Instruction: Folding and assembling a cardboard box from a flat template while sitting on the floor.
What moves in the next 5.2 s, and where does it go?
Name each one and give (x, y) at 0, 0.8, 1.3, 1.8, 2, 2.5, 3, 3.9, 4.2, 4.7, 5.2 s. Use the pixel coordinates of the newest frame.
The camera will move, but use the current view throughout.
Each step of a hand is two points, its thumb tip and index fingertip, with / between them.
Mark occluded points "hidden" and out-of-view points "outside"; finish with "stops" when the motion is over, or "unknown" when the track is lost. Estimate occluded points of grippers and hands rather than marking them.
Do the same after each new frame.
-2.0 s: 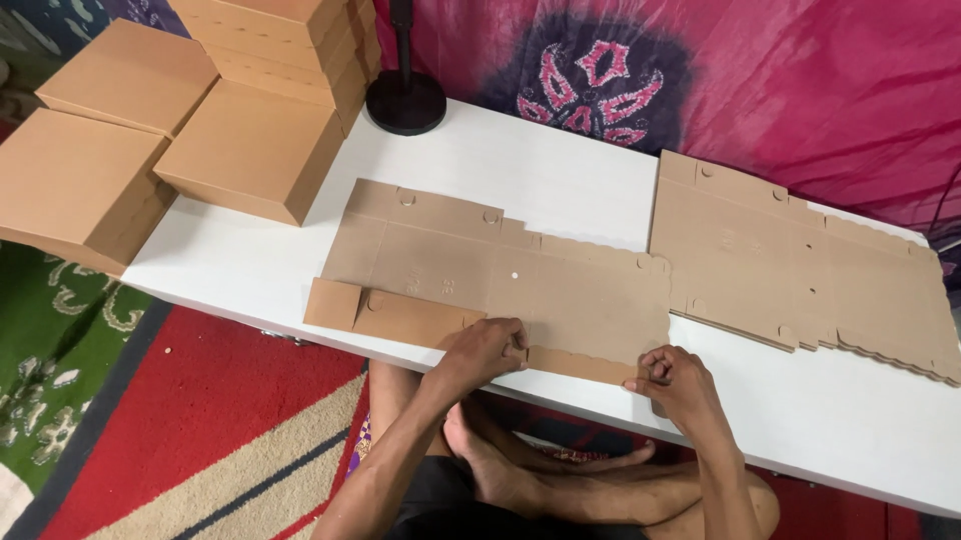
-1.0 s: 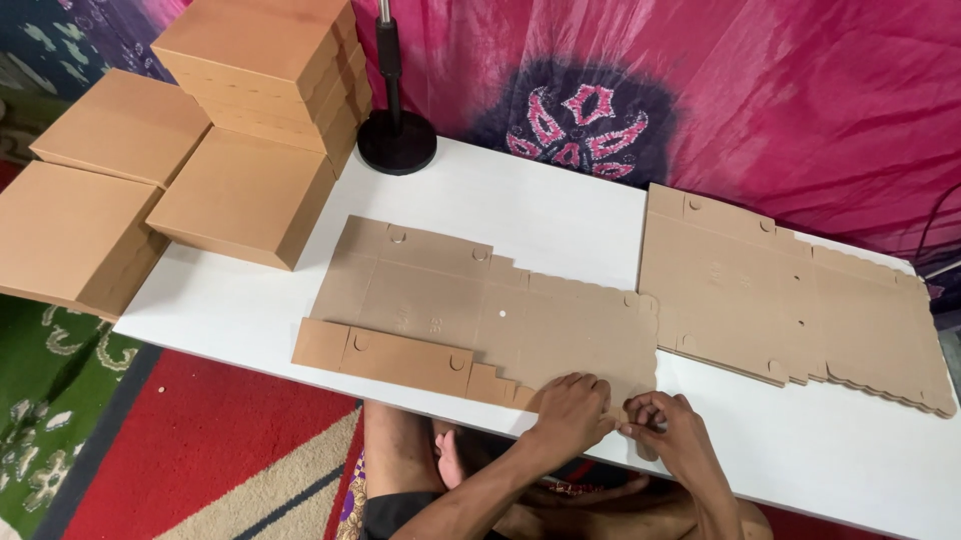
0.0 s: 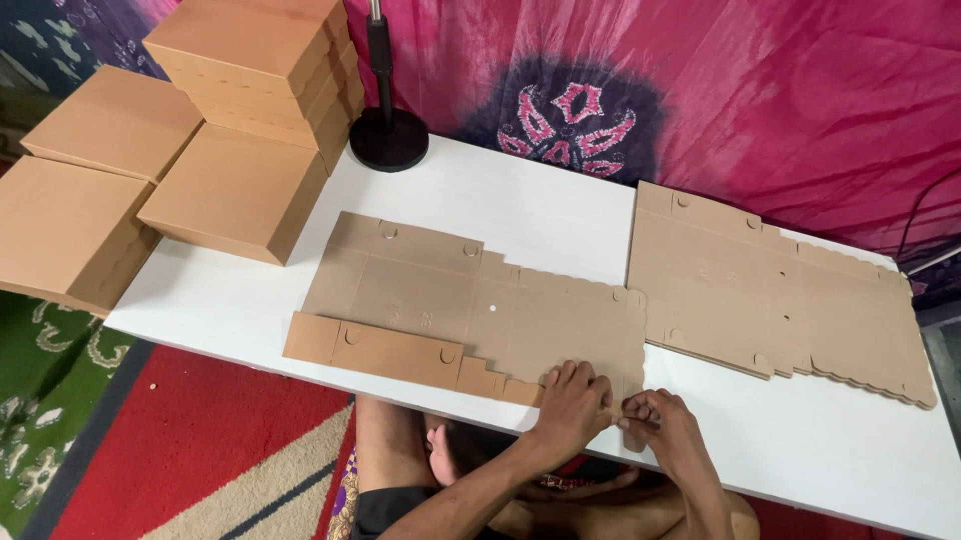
left hand: (606, 413)/(602, 404) (517, 408)/(511, 366) (505, 400)/(500, 382) (509, 399)/(516, 386) (506, 400)/(514, 386) (507, 400)/(514, 388) (520, 400)/(507, 384) (504, 402)/(510, 389) (501, 403)/(508, 392) (510, 404)/(509, 392) (499, 401)/(506, 392)
right hand: (621, 427)/(625, 416) (622, 432)/(636, 428) (530, 408)/(542, 402) (521, 398)/(535, 389) (521, 399)/(535, 389) (518, 403)/(537, 391) (549, 406)/(569, 397) (518, 409)/(530, 404) (508, 404)/(525, 399) (602, 425)/(629, 412) (559, 406)/(570, 397)

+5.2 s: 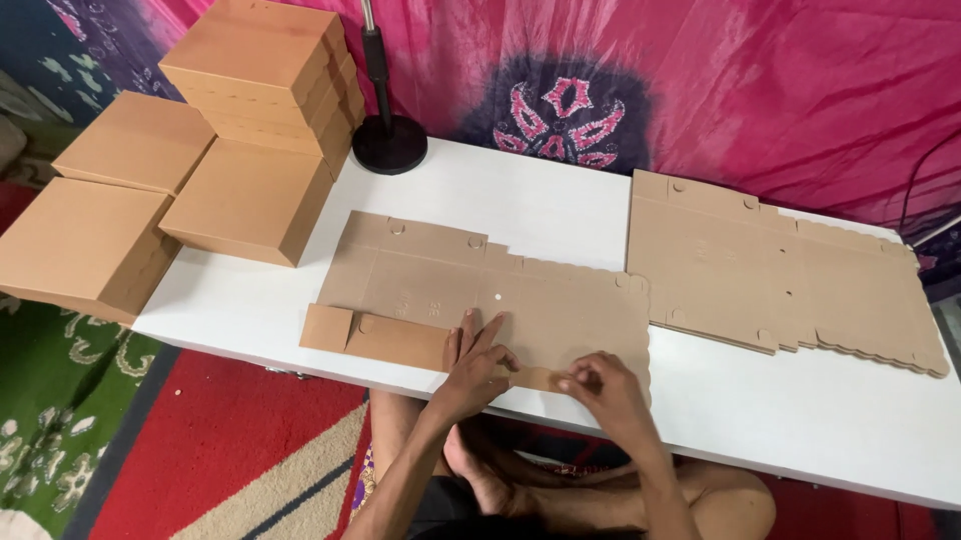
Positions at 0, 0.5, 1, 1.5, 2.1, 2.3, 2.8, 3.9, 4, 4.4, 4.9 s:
right hand: (559, 385)/(571, 377) (522, 385)/(537, 378) (584, 401)/(610, 398) (591, 394)/(600, 380) (528, 386)/(542, 385) (565, 393)/(580, 391) (616, 403)/(624, 397) (527, 383)/(543, 382) (548, 388)/(563, 384) (618, 402)/(636, 399) (596, 392)/(603, 384)

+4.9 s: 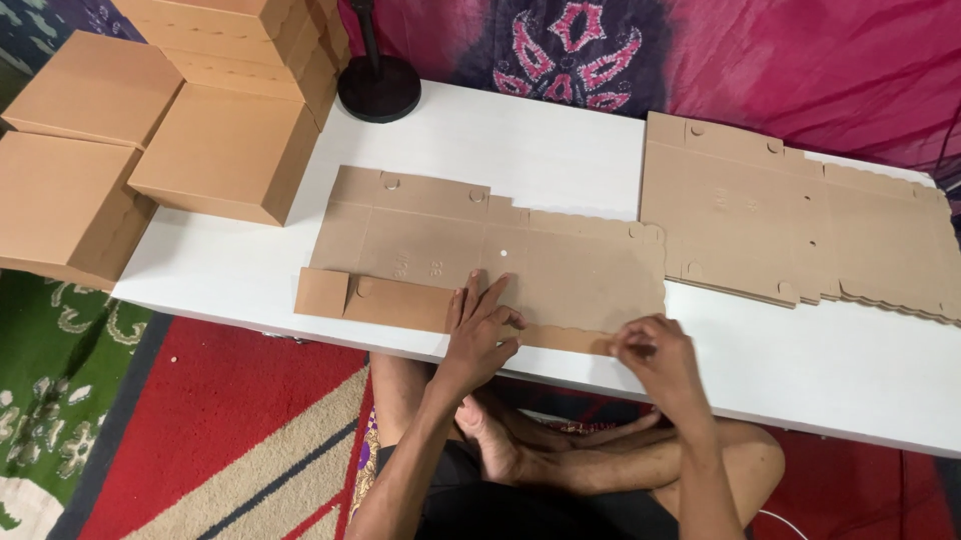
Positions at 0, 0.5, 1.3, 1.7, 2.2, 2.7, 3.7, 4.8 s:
right hand: (610, 349)/(617, 341) (531, 342)/(544, 336) (643, 362)/(656, 356) (532, 339)/(546, 336) (538, 346)/(553, 342) (640, 366)/(661, 366) (540, 344)/(553, 343) (529, 341)/(540, 334)

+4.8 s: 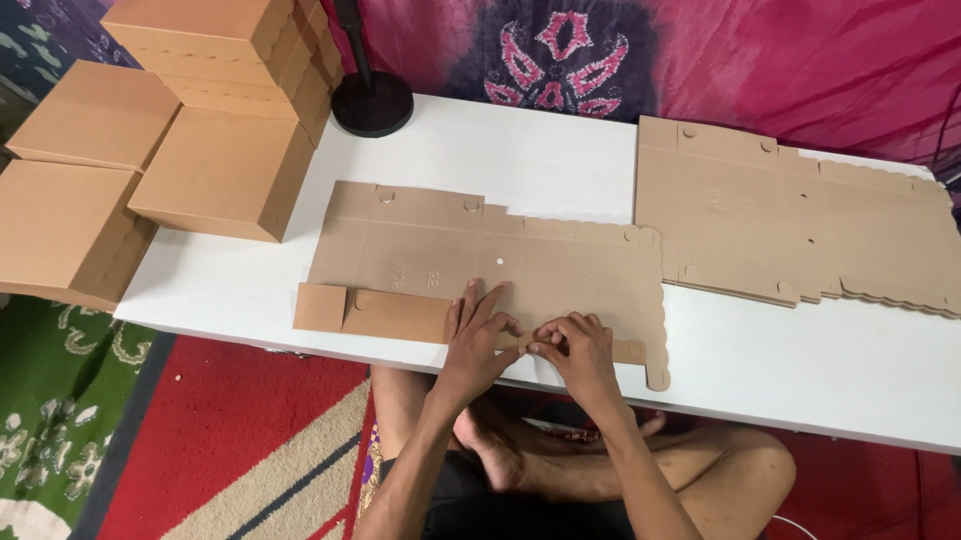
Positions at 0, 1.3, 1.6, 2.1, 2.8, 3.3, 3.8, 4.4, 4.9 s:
left hand: (520, 352)/(520, 337) (624, 350)/(626, 321) (638, 352)/(636, 318) (564, 353)/(561, 294) (649, 356)/(649, 315) (644, 362)/(649, 320) (613, 363)/(600, 295) (539, 358)/(533, 301) (531, 348)/(525, 305)
right hand: (528, 347)/(539, 339) (645, 360)/(664, 351) (646, 356)/(665, 349) (651, 358)/(667, 353) (649, 358)/(663, 351) (654, 362)/(663, 355) (653, 361)/(663, 356) (653, 364)/(666, 360) (644, 402)/(651, 361)

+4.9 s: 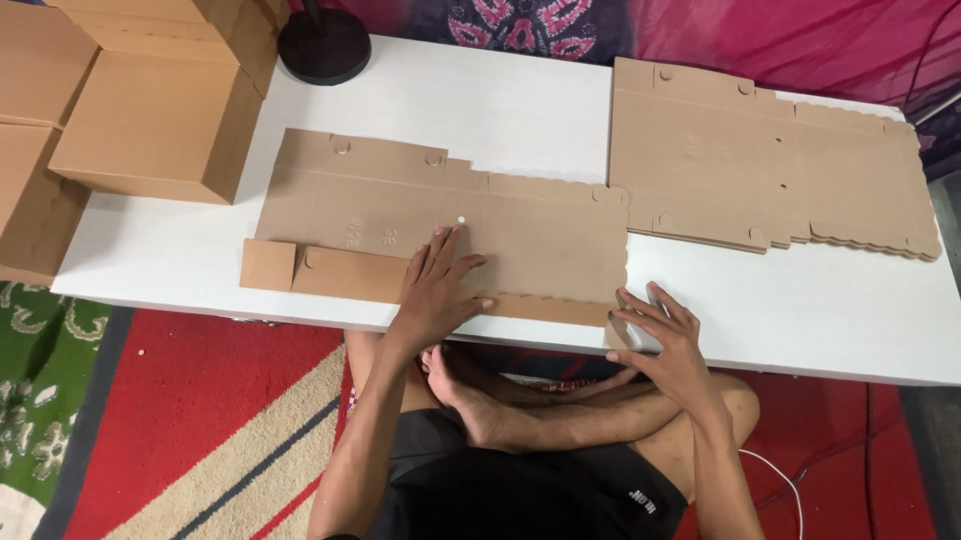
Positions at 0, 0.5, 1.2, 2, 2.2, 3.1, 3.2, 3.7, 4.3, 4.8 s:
left hand: (489, 304)/(483, 260) (510, 303)/(505, 264) (607, 327)/(612, 288) (596, 330)/(604, 286) (594, 329)/(602, 284) (597, 329)/(607, 282) (597, 328)/(607, 281) (593, 330)/(608, 285) stops
right hand: (603, 355)/(611, 313) (609, 315)/(616, 313) (614, 329)/(623, 320) (617, 333)/(629, 322) (625, 332)/(630, 323) (630, 334)/(635, 323) (616, 332)/(631, 322) stops

